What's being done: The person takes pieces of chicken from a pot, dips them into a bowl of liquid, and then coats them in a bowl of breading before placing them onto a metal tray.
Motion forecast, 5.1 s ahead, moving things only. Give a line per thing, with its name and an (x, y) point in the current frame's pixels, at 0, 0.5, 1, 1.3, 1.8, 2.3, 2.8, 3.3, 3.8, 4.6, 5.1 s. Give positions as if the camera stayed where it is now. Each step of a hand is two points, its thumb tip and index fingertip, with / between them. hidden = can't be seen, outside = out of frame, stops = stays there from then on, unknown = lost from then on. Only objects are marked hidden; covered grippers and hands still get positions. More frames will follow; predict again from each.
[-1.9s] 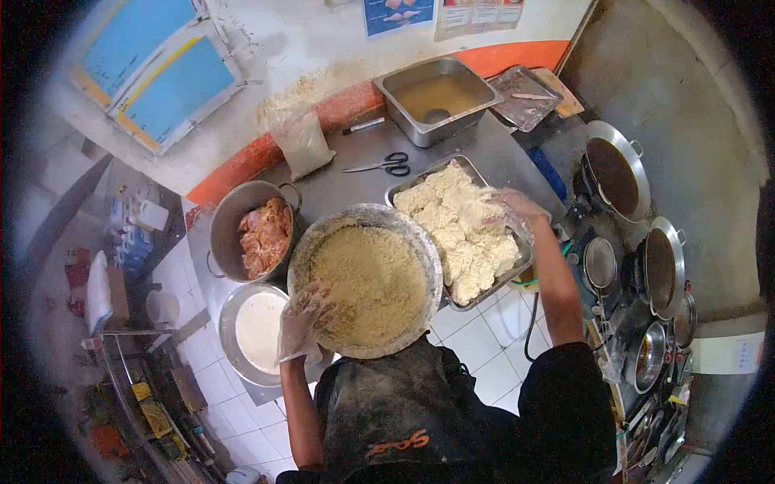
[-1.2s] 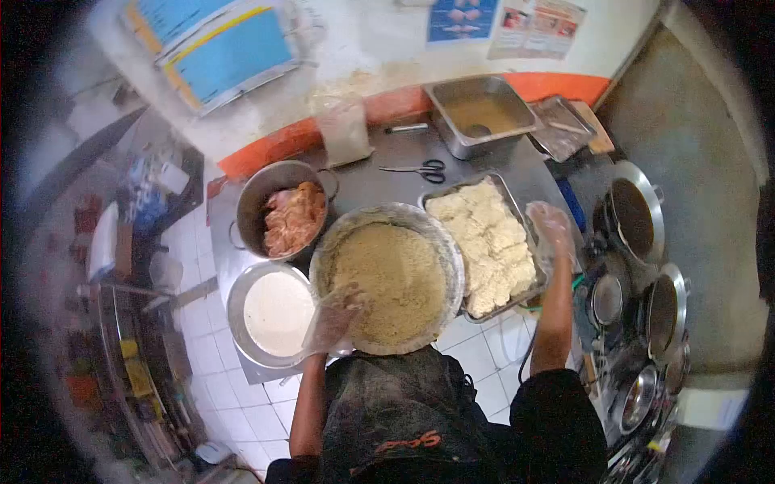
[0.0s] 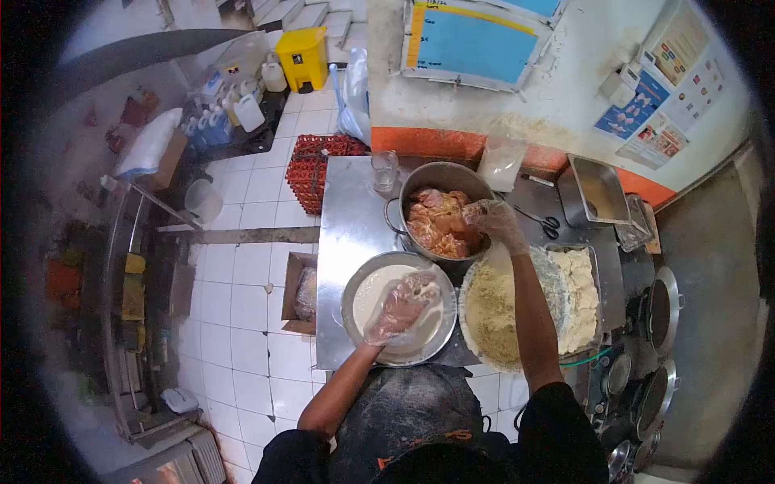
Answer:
boneless chicken piece: (470, 218) (434, 269) (399, 303) (406, 305) (404, 301) (389, 330) (416, 299) (414, 290) (415, 290) (416, 295) (444, 298)
left hand: (419, 301)/(423, 276) (413, 278)/(418, 260) (387, 302)/(381, 292) (390, 311)/(389, 307) (371, 306)/(372, 298) (359, 298)/(358, 285) (364, 295)/(361, 284) (376, 295)/(373, 284) (372, 297)/(368, 285) (366, 299)/(364, 284) (374, 295)/(370, 281)
right hand: (467, 218)/(472, 211) (451, 250)/(445, 238) (420, 293)/(426, 292) (418, 302)/(423, 296) (417, 306)/(409, 298) (384, 331)/(381, 324) (422, 299)/(422, 287) (429, 292)/(432, 280) (429, 293)/(431, 282) (420, 299)/(425, 291) (471, 295)/(476, 284)

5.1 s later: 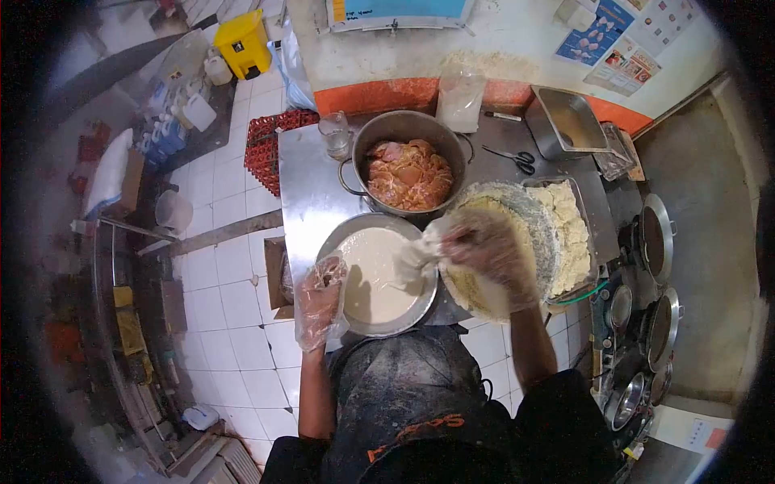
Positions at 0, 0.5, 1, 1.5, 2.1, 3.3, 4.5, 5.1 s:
boneless chicken piece: (418, 255) (480, 259) (467, 262) hidden hidden hidden (492, 278) hidden
left hand: (340, 268)/(334, 253) (400, 273)/(394, 259) (465, 238)/(470, 226) (460, 250)/(466, 240) (460, 263)/(465, 251) (443, 253)/(444, 231) (461, 274)/(452, 257) (470, 298)/(466, 283)
right hand: (445, 248)/(448, 235) (492, 296)/(490, 283) (495, 232)/(500, 223) (497, 256)/(495, 240) (495, 282)/(495, 262) (452, 230)/(457, 216) (498, 269)/(492, 255) (494, 287)/(497, 274)

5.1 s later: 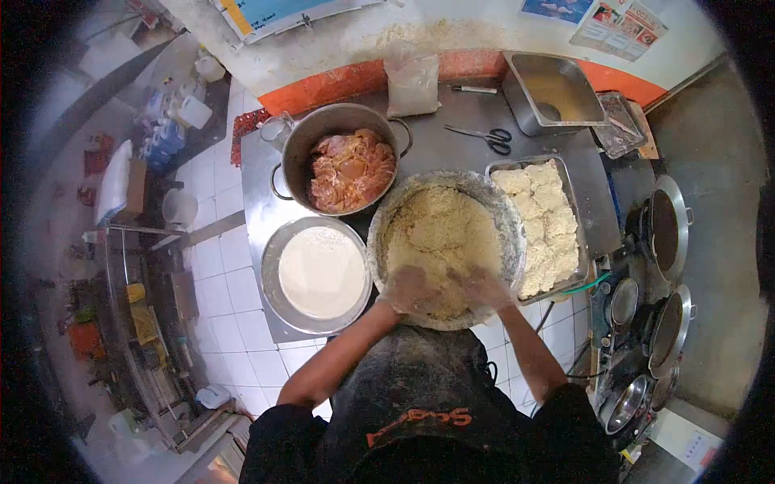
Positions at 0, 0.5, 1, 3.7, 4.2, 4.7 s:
boneless chicken piece: hidden hidden hidden (583, 254) (561, 240) (561, 233)
left hand: (429, 294)/(426, 278) (428, 271)/(437, 261) (412, 247)/(403, 230) (405, 262)/(401, 245) (425, 256)/(420, 244) (440, 260)/(435, 247)
right hand: (457, 284)/(465, 267) (468, 240)/(468, 233) (423, 204)/(425, 187) (580, 263)/(584, 242) (574, 236)/(569, 228) (572, 229)/(576, 223)

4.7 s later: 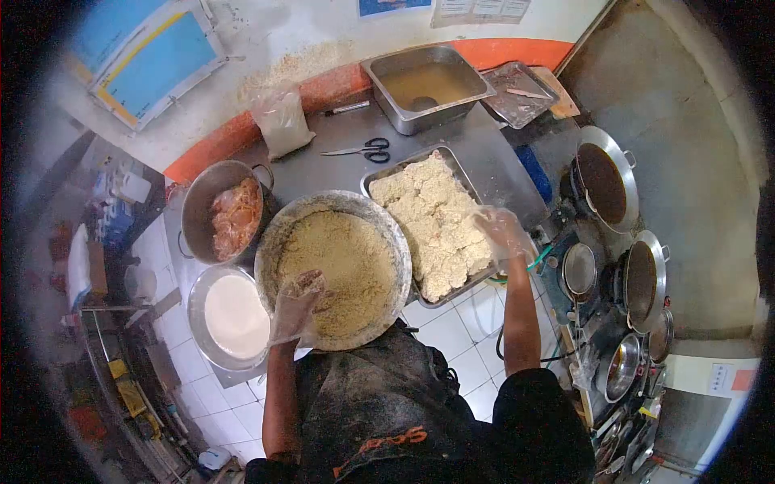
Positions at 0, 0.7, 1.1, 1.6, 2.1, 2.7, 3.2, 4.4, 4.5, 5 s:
boneless chicken piece: hidden hidden hidden (265, 201) (244, 256) (256, 298) (267, 302) (253, 302) (246, 305) (234, 312)
left hand: (322, 283)/(319, 272) (328, 302)/(326, 288) (282, 337)/(280, 313) (221, 332)/(221, 310) (198, 292)/(202, 277) (217, 315)/(221, 308) (232, 322)/(227, 308) (187, 327)/(181, 318) (186, 325)/(182, 317) (197, 325)/(192, 317)
right hand: (475, 215)/(481, 207) (364, 268)/(352, 254) (210, 234)/(215, 221) (240, 217)/(240, 212) (224, 257)/(221, 244) (242, 294)/(244, 285) (245, 303)/(250, 292) (220, 315)/(219, 306) (212, 313)/(210, 303) (201, 319)/(196, 308)

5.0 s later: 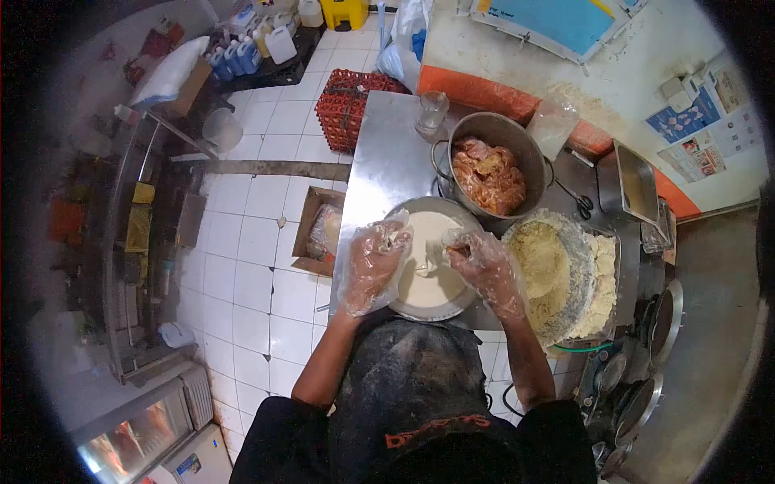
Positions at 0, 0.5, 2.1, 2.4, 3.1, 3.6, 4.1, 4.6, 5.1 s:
boneless chicken piece: (436, 254) (447, 252) (548, 269) (538, 285) (538, 285) hidden hidden hidden hidden
left hand: (398, 244)/(399, 232) (405, 248)/(402, 231) (430, 262)/(426, 246) (497, 280)/(498, 262) (505, 264)/(510, 250) (499, 274)/(506, 266) (514, 275)/(533, 257) (527, 270)/(535, 250) (518, 269)/(523, 247)
right hand: (452, 253)/(459, 239) (460, 249)/(467, 241) (564, 270)/(572, 263) (559, 314)/(563, 309) (538, 274)/(539, 267) (535, 293)/(536, 282) (549, 291)/(547, 279) (525, 260)/(535, 244) (514, 241)/(509, 235)

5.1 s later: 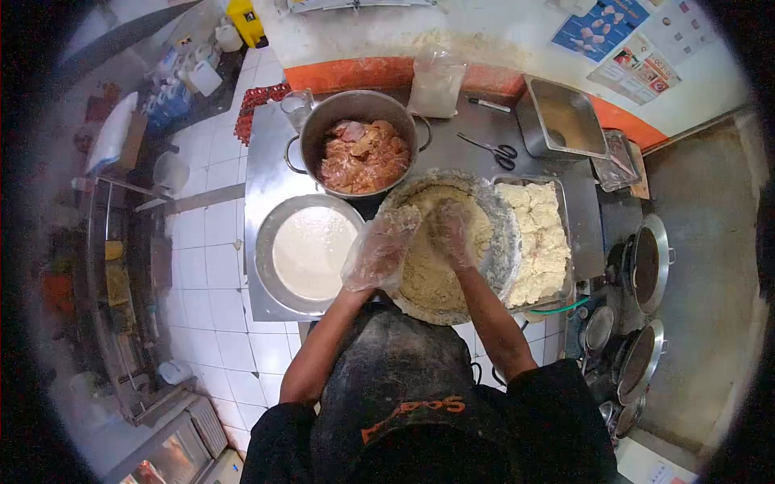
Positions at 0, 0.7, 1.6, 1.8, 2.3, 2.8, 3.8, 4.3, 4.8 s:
boneless chicken piece: hidden (457, 266) hidden hidden (452, 245) (457, 252) (465, 265) (446, 240) (431, 249)
left hand: (401, 245)/(403, 220) (395, 247)/(400, 227) (418, 277)/(421, 271) (422, 277)/(430, 265) (417, 244)/(422, 230) (409, 235)/(412, 220) (417, 240)/(417, 223) (421, 255)/(433, 245) (407, 253)/(402, 246)
right hand: (437, 212)/(434, 207) (467, 231)/(456, 233) (461, 287)/(456, 271) (451, 278)/(447, 258) (446, 203)/(454, 187) (429, 211)/(424, 205) (475, 249)/(464, 239) (472, 246)/(464, 224) (466, 253)/(451, 235)

